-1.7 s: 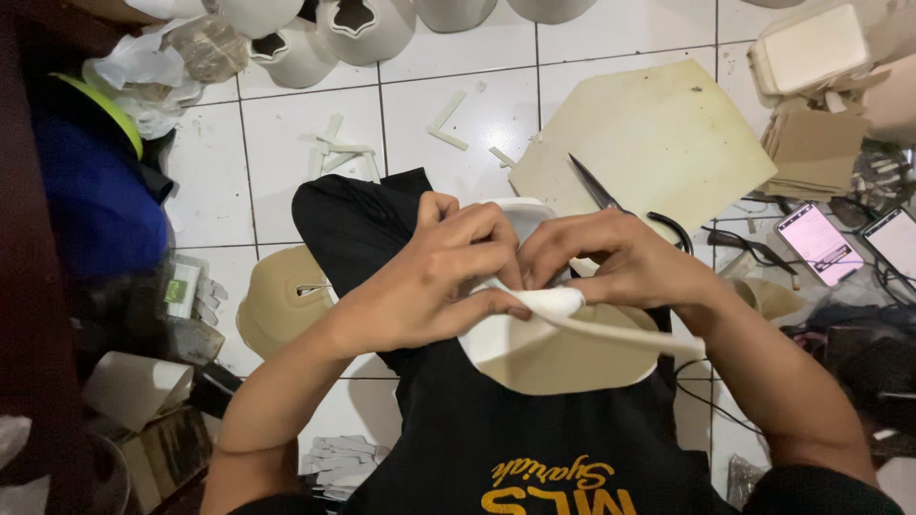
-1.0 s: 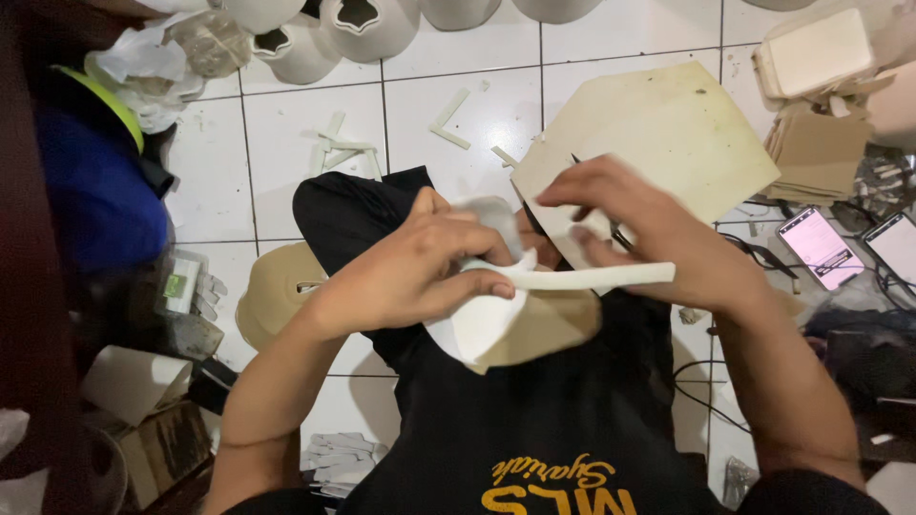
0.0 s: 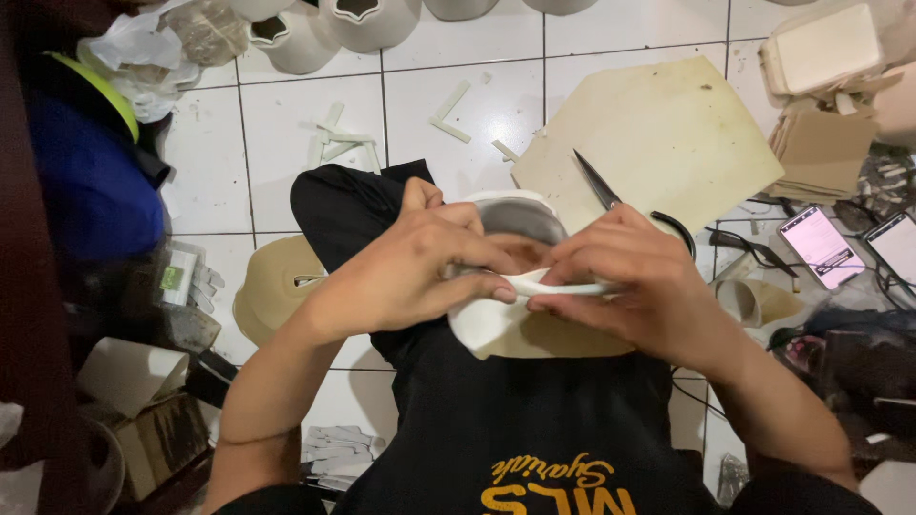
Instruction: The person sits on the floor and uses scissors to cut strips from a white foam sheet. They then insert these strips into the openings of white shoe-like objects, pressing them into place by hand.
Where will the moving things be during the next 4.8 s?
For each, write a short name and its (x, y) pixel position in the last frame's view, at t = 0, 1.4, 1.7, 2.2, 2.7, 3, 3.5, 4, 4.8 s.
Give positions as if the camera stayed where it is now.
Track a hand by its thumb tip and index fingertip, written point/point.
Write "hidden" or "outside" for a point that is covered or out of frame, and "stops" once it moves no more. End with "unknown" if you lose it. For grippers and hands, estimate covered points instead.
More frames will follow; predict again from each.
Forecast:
white shoe upper with tan lining: (527, 298) (484, 228) (487, 227) (492, 242) (514, 246) (513, 243) (433, 221) (490, 239) (523, 212)
black scissors: (611, 200) (651, 228) (582, 278) (580, 269) (582, 273) (582, 275) (627, 240) (654, 262) (654, 262)
white foam strip: (565, 289) (516, 182) (523, 188) (556, 200) (565, 195) (548, 184) (518, 68) stops
left hand: (516, 305)/(534, 289) (450, 213)/(452, 205) (464, 217)/(466, 206) (492, 226)/(496, 222) (515, 218)/(518, 212) (508, 213)/(511, 208) (426, 181)/(412, 185) (462, 199)/(487, 197) (486, 214)/(465, 173)
right hand: (535, 320)/(549, 294) (653, 285)/(664, 260) (583, 335)/(596, 288) (564, 334)/(592, 273) (571, 350)/(586, 290) (570, 341)/(593, 296) (628, 281)/(654, 259) (482, 314)/(480, 214) (545, 192)/(569, 164)

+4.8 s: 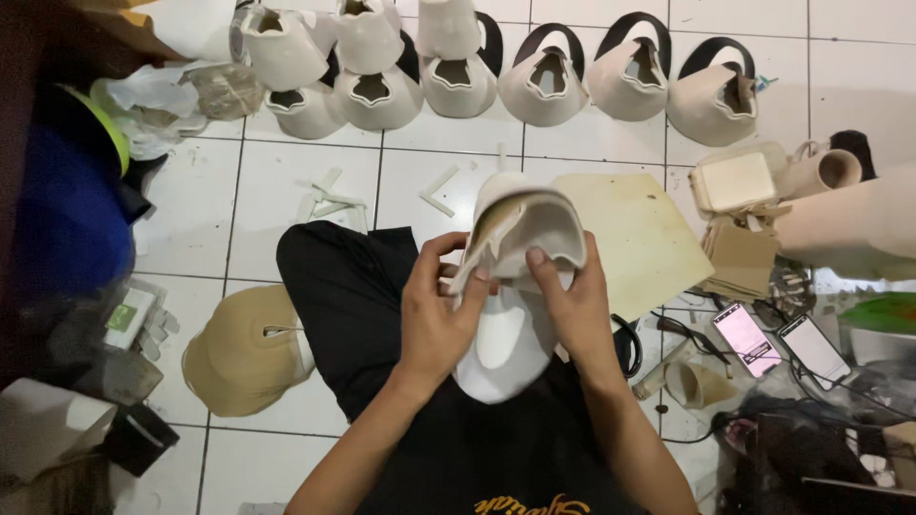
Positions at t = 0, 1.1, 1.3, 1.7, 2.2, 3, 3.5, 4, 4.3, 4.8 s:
white shoe upper with tan lining: (515, 279) (487, 342) (483, 310) (490, 283) (502, 275) (473, 298) outside (513, 29) (520, 44) (520, 44)
black scissors: (624, 340) (624, 340) (624, 340) (624, 340) (624, 340) (624, 340) (624, 340) (624, 340) (624, 340) (645, 350)
off-white foam sheet: (630, 240) (630, 240) (630, 240) (630, 240) (630, 240) (630, 240) (630, 240) (630, 240) (594, 239) (603, 256)
left hand: (486, 277)/(470, 241) (437, 283)/(453, 278) (438, 263)/(470, 256) (394, 258)/(428, 246) (368, 259)/(443, 244) (449, 257)/(480, 255) (397, 278)/(420, 272) (474, 291)/(501, 306) (506, 275)/(516, 288) (485, 226)/(498, 229)
right hand: (534, 264)/(552, 244) (590, 300)/(552, 321) (593, 261)/(549, 278) (613, 277)/(576, 264) (600, 301)/(588, 272) (508, 288)/(508, 274) outside (502, 24)/(510, 3) (547, 203)/(573, 219) (591, 337)/(613, 327)

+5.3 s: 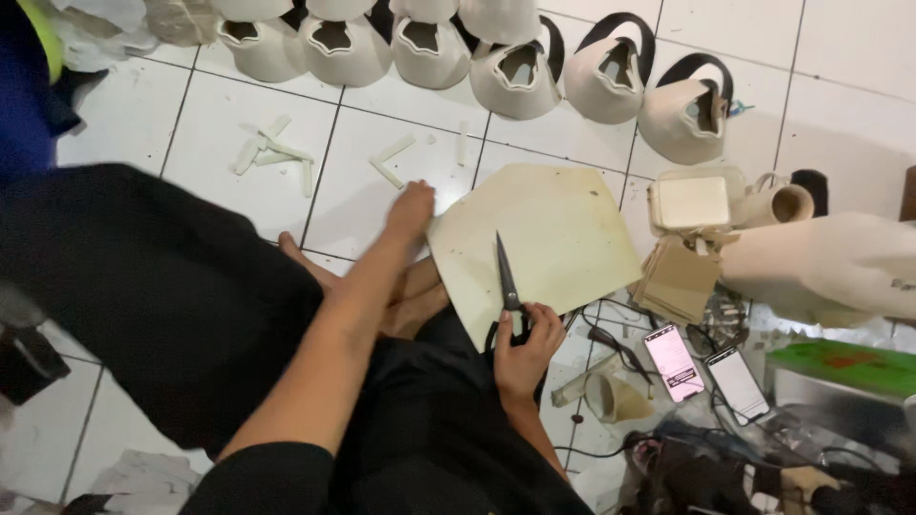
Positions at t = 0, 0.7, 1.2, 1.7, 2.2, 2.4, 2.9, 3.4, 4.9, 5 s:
black scissors: (511, 300) (505, 296) (512, 304) (502, 298) (537, 330) (525, 353) (496, 384) (487, 375) (483, 366) (483, 366)
off-white foam sheet: (532, 246) (532, 246) (542, 252) (540, 238) (528, 202) (539, 228) (530, 220) (520, 226) stops
left hand: (432, 209)/(430, 211) (363, 169)/(363, 141) (484, 229)/(487, 229) (409, 221)/(394, 225) (475, 209)/(463, 187) (468, 268)/(448, 217) (464, 286)/(467, 265) (460, 304)/(461, 284) (457, 299)/(456, 278) (456, 293)/(455, 271)
right hand: (510, 320)/(528, 316) (502, 315)/(519, 308) (502, 320)/(521, 318) (493, 327)/(523, 328) (499, 346)/(511, 351) (502, 376)/(499, 385) (480, 405)/(464, 419) (469, 389)/(464, 421) (461, 375)/(475, 411) (460, 379)/(476, 411)

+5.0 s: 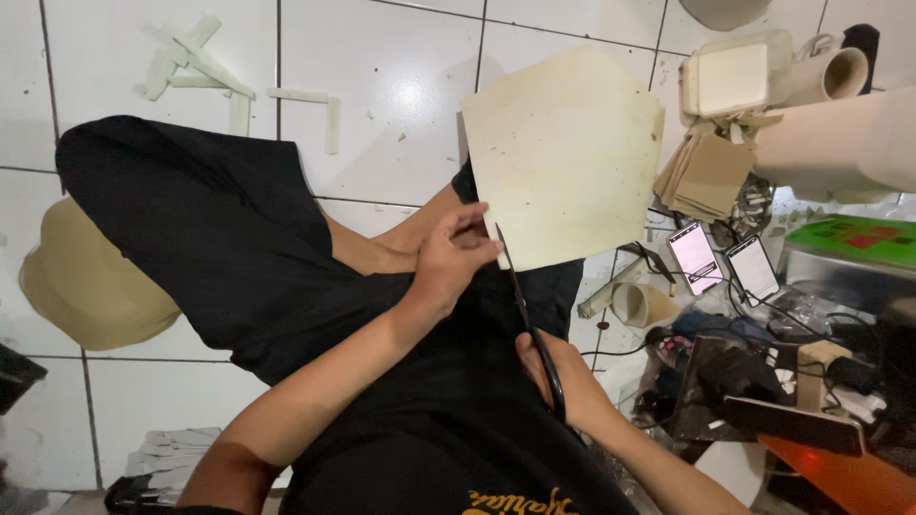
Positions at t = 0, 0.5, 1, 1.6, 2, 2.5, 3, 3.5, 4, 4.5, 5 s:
black scissors: (524, 312) (521, 299) (522, 284) (523, 266) (521, 251) (511, 228) (505, 208) (503, 194) (500, 181) (491, 160) (488, 175)
white foam strip: hidden hidden (501, 235) (501, 225) (498, 226) (494, 216) (485, 206) (486, 199) (483, 185) (482, 182) (427, 183)
left hand: (499, 247)/(489, 217) (499, 237)/(483, 203) (498, 225)/(483, 192) (497, 210)/(481, 175) (482, 188)/(472, 161) (490, 182)/(471, 151) (487, 166)/(467, 136) (479, 147)/(460, 118) (475, 123)/(459, 96) (469, 120)/(451, 95) (425, 108)/(411, 89)
right hand: (519, 344)/(539, 372) (519, 317)/(521, 358) (516, 301)/(516, 341) (509, 276)/(517, 328) (527, 261)/(516, 314) (507, 233)/(506, 291) (506, 211)/(496, 269) (510, 199)/(498, 259) (503, 184)/(502, 249) (486, 162)/(492, 226) (507, 192)/(479, 241)

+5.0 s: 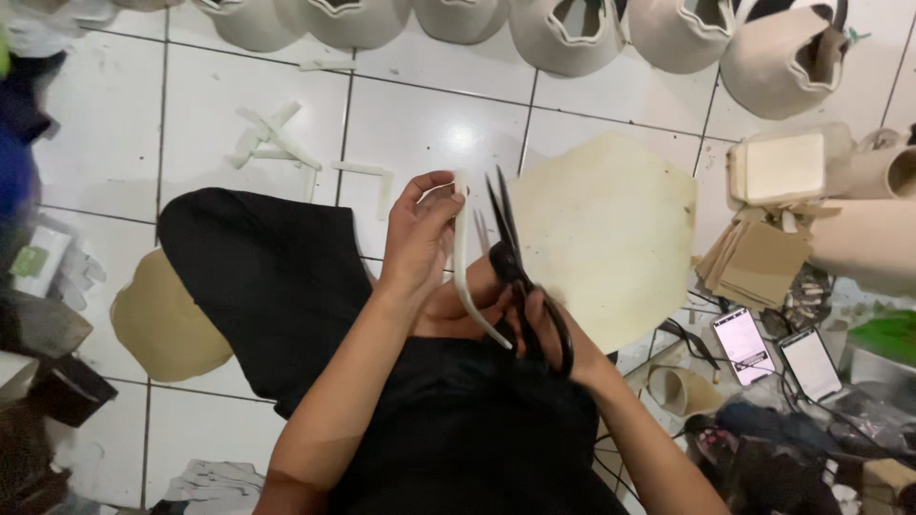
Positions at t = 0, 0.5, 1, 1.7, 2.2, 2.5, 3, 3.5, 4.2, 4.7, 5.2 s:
white shoe upper with tan lining: (165, 323) (165, 323) (165, 323) (165, 323) (171, 319) (165, 310) (183, 303) (191, 306) (182, 304) (227, 323) (472, 453)
black scissors: (518, 272) (512, 303) (532, 282) (568, 281) stops
white foam strip: (461, 272) (456, 263) (430, 269) (493, 373) (495, 383) (511, 386) (509, 384) (512, 383) (505, 378) (431, 342) (544, 425)
left hand: (465, 206)/(454, 188) (470, 225)/(469, 215) (435, 231)/(439, 216) (434, 332)/(443, 304) (273, 325)/(258, 293) (206, 337)/(192, 338) (233, 344)/(215, 336) (232, 316)/(227, 312) (174, 350)/(159, 365) (167, 384)/(163, 365) (427, 442)/(453, 401)
right hand: (533, 296)/(506, 330) (490, 378)/(514, 338) (523, 326)/(549, 311) (497, 345)/(494, 320) (514, 338)/(514, 348) (514, 350)/(504, 361) (513, 343)/(503, 346) (521, 355)/(511, 353) (500, 351)/(497, 353) (387, 374)/(387, 331) (494, 473)/(501, 442)

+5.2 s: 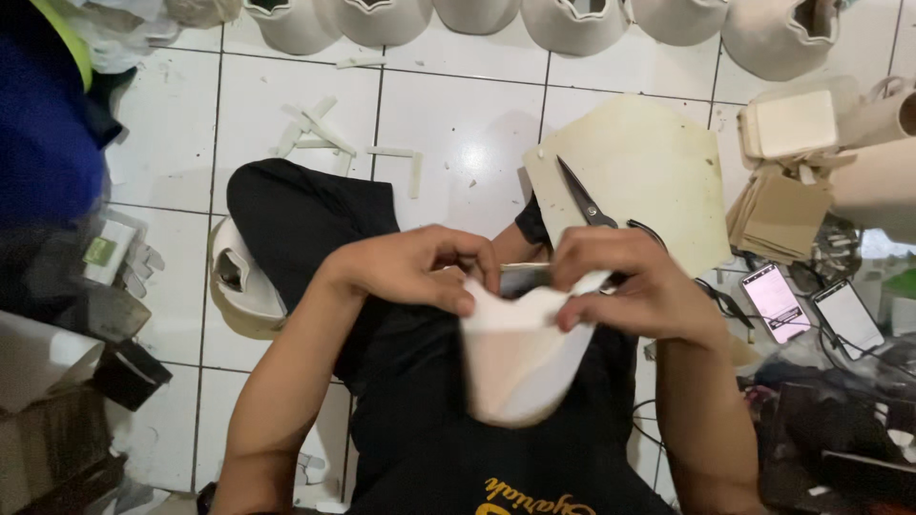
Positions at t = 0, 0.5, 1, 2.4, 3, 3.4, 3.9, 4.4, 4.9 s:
white shoe upper with tan lining: (522, 343) (475, 300) (472, 304) (509, 324) (517, 311) (497, 306) (507, 333) (522, 322) (538, 320)
white foam strip: (590, 283) (569, 306) (567, 325) (572, 349) (569, 335) (571, 340) (578, 342) (579, 333) (584, 343)
left hand: (484, 317)/(503, 294) (506, 319)/(513, 285) (532, 358)/(543, 333) (538, 356)/(549, 348) (552, 348)/(557, 340) (563, 359)/(562, 345) (569, 364)/(569, 352) (565, 337)/(555, 335) (560, 361)/(568, 349)
right hand: (548, 332)/(552, 305) (568, 322)/(564, 310) (546, 352)/(566, 342) (560, 372)/(578, 367) (564, 365)/(592, 352) (567, 365)/(589, 355) (563, 357)/(595, 358) (583, 354)/(599, 363) (575, 374)/(599, 368)

